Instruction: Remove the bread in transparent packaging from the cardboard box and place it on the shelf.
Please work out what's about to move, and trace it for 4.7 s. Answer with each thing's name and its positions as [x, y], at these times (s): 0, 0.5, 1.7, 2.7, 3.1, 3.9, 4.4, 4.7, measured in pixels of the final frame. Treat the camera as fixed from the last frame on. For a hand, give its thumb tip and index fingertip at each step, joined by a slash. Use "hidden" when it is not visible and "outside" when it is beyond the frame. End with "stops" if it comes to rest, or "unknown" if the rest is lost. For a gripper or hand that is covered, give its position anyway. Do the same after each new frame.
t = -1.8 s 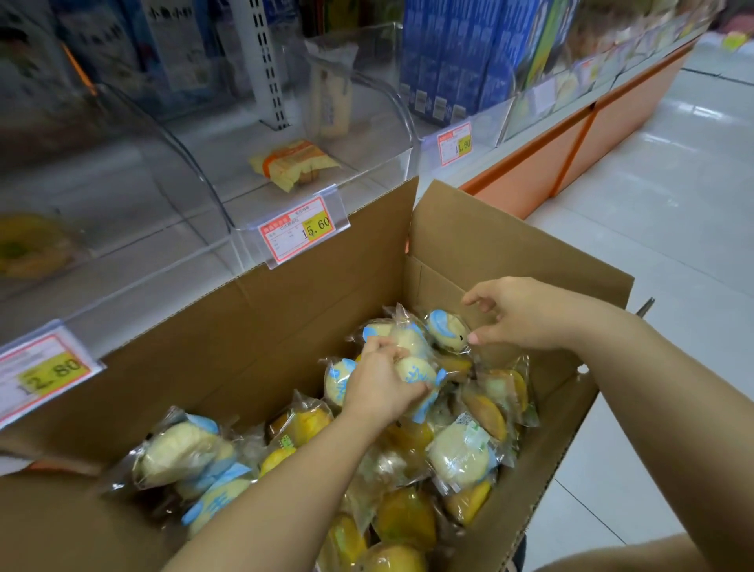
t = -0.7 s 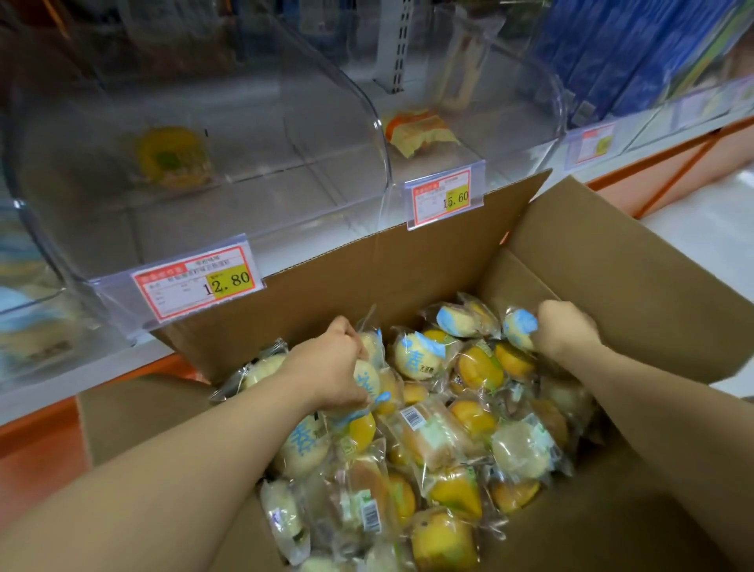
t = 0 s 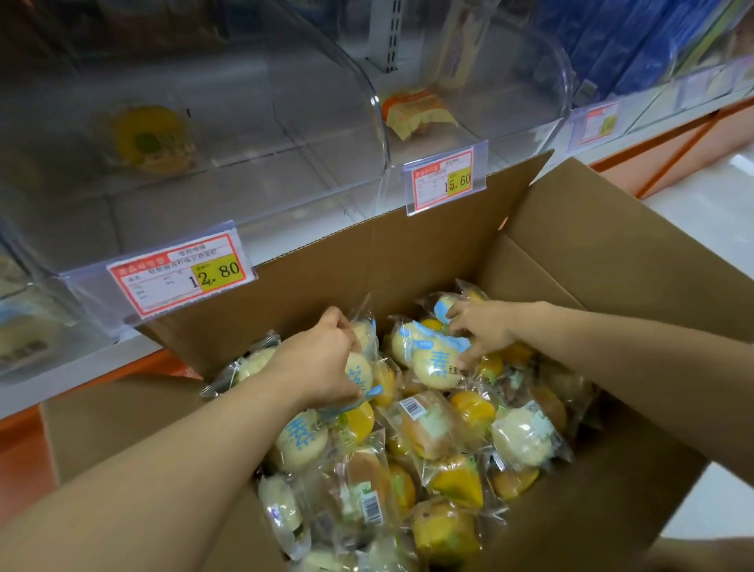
white bun in clear and blue wrapper: [363, 339] [364, 338] hidden hidden hidden outside outside outside
white bun in clear and blue wrapper: [357, 375] [358, 374] outside hidden hidden hidden hidden hidden
white bun in clear and blue wrapper: [439, 362] [434, 359] [341, 240] outside outside stops
white bun in clear and blue wrapper: [448, 309] [450, 308] [465, 63] hidden hidden hidden hidden hidden
white bun in clear and blue wrapper: [409, 342] [407, 342] hidden outside hidden hidden hidden hidden
left hand: [358, 387]/[357, 346] [361, 388]/[356, 344] outside unknown
right hand: [451, 365]/[450, 334] [448, 370]/[464, 345] [345, 396]/[535, 337] outside unknown

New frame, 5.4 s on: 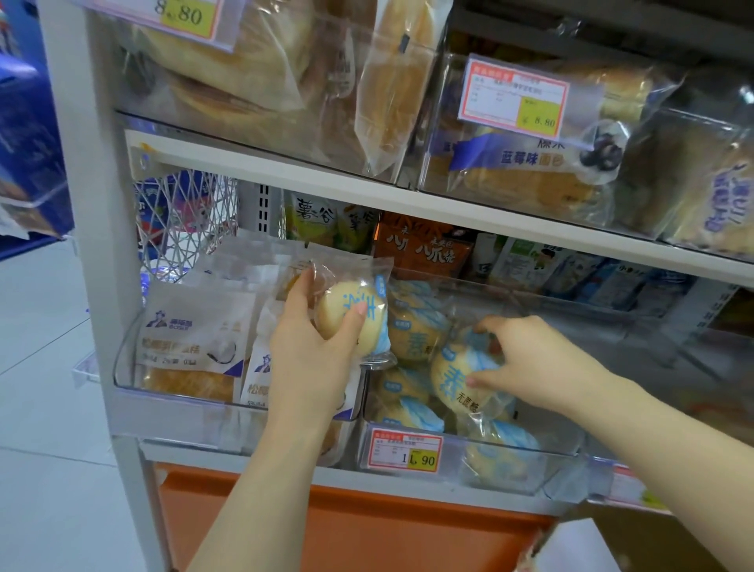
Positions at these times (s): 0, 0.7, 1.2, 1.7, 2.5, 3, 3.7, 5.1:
white bun in clear and blue wrapper: [352, 315] [334, 309] [348, 312] [369, 314] [509, 388] [425, 395] [450, 396] [450, 396]
white bun in clear and blue wrapper: [465, 375] [477, 354] [417, 358] [416, 373] [417, 385] [451, 354] stops
white bun in clear and blue wrapper: [522, 394] [522, 394] [522, 394] [522, 394] [522, 394] [522, 394] [536, 387] [606, 388]
left hand: [362, 299]/[308, 258] [346, 294]/[296, 253] [359, 297]/[307, 254] [376, 299]/[327, 257] [392, 370]/[396, 356] [376, 318]/[378, 316] [439, 384]/[431, 367] [589, 394]/[528, 303]
right hand: [458, 377]/[469, 323] [455, 335]/[463, 299] [408, 355]/[394, 315] [432, 323]/[424, 298] [508, 413]/[491, 359] [428, 403]/[428, 361] [511, 380]/[522, 317] [635, 364]/[647, 320]

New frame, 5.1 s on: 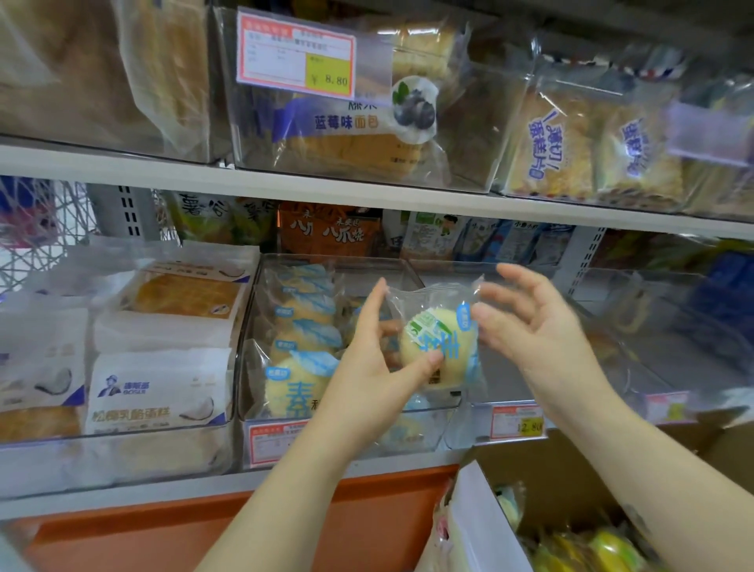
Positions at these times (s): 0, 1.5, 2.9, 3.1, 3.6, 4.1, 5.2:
white bun in clear and blue wrapper: [436, 342] [363, 282] hidden hidden hidden hidden [375, 271]
white bun in clear and blue wrapper: [359, 328] [359, 328] [363, 294] [367, 292] [360, 308] [367, 300] [376, 298]
left hand: [442, 349]/[385, 271] [312, 330]/[318, 310] [315, 323]/[321, 304] [315, 328]/[320, 309] [311, 331]/[317, 316] [321, 328]/[319, 327] [365, 323]/[371, 315]
right hand: [471, 313]/[486, 269] [377, 271]/[371, 241] [365, 312]/[356, 273] [380, 302]/[363, 262] [334, 279]/[321, 263] [365, 313]/[352, 257] [425, 326]/[414, 296]

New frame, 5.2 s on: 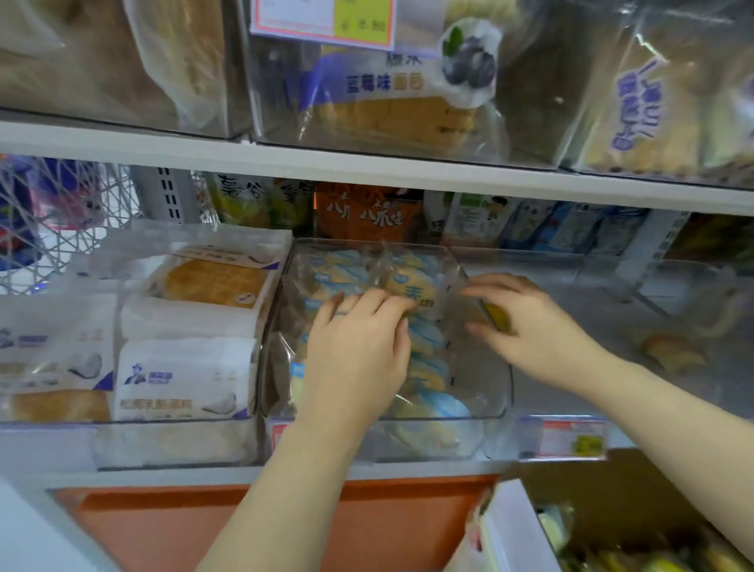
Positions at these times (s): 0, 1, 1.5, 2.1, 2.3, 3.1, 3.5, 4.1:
left hand: [398, 320]/[406, 310] [552, 565]/[557, 536] outside outside [552, 564]/outside outside [540, 553]/[545, 554] [722, 554]/[711, 558]
right hand: [467, 324]/[455, 290] outside outside outside outside outside outside outside

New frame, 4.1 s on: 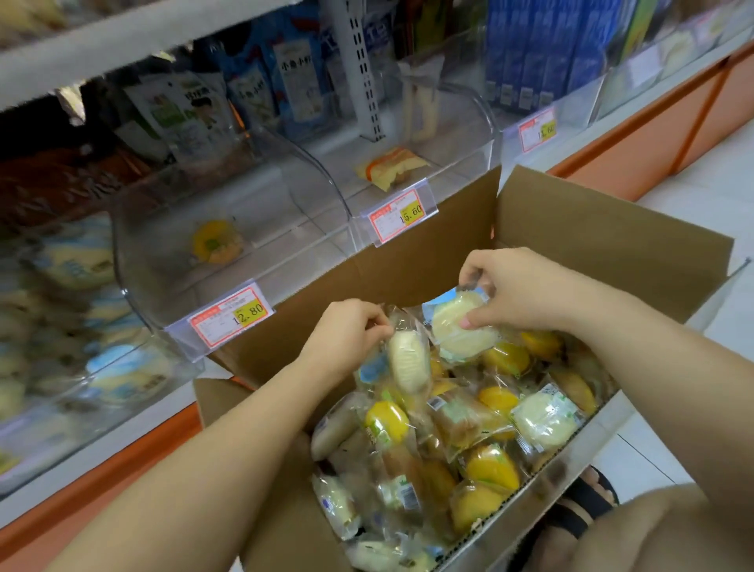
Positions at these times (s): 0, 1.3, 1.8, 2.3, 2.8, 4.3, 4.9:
white bun in clear and blue wrapper: [462, 324] [12, 276] [22, 322] outside [40, 271] hidden hidden
white bun in clear and blue wrapper: [408, 357] outside outside outside outside outside outside
white bun in clear and blue wrapper: [373, 368] hidden outside outside outside outside outside
left hand: [390, 324]/[388, 330] outside outside outside outside outside outside
right hand: [451, 320]/[456, 284] [89, 275]/[49, 283] [39, 309]/[36, 296] [14, 292]/outside [65, 264]/[18, 234] outside outside

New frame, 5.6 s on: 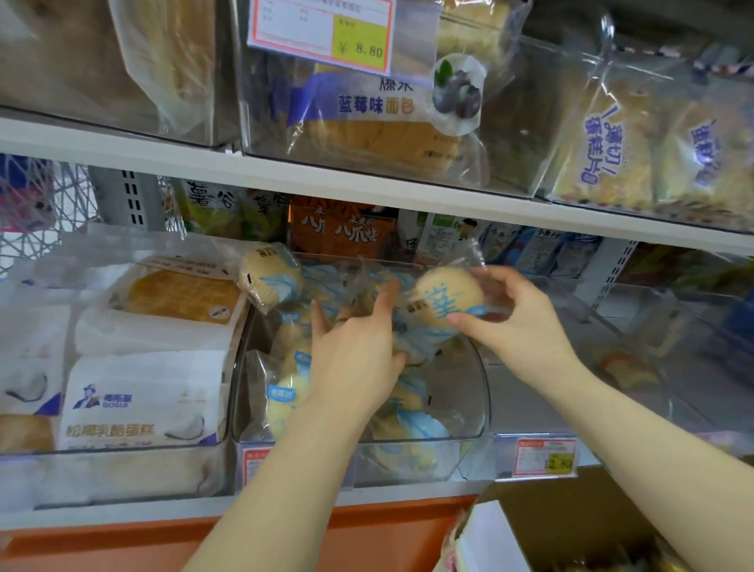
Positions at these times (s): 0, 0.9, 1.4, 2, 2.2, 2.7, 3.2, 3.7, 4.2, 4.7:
white bun in clear and blue wrapper: [445, 300] [396, 344] [396, 352] [396, 352] [395, 354] [405, 348] stops
white bun in clear and blue wrapper: [271, 275] [271, 275] [285, 275] [288, 272] [289, 273] [371, 266] [509, 315] [455, 356] [414, 372] [400, 382]
left hand: [402, 344]/[385, 269] [356, 310]/[367, 284] [282, 296]/[255, 243] [291, 281]/[253, 246] [294, 276]/[245, 223] [391, 301]/[356, 238] [397, 327]/[384, 292] [371, 315]/[377, 311] [362, 308]/[370, 307] [362, 309]/[366, 287]
right hand: [444, 316]/[466, 269] [390, 343]/[363, 306] [396, 353]/[389, 317] [415, 335]/[403, 319] [421, 348]/[412, 333] [437, 301]/[428, 295] [518, 316]/[508, 303] [454, 380]/[449, 317] [414, 377]/[388, 326] [408, 384]/[386, 338]

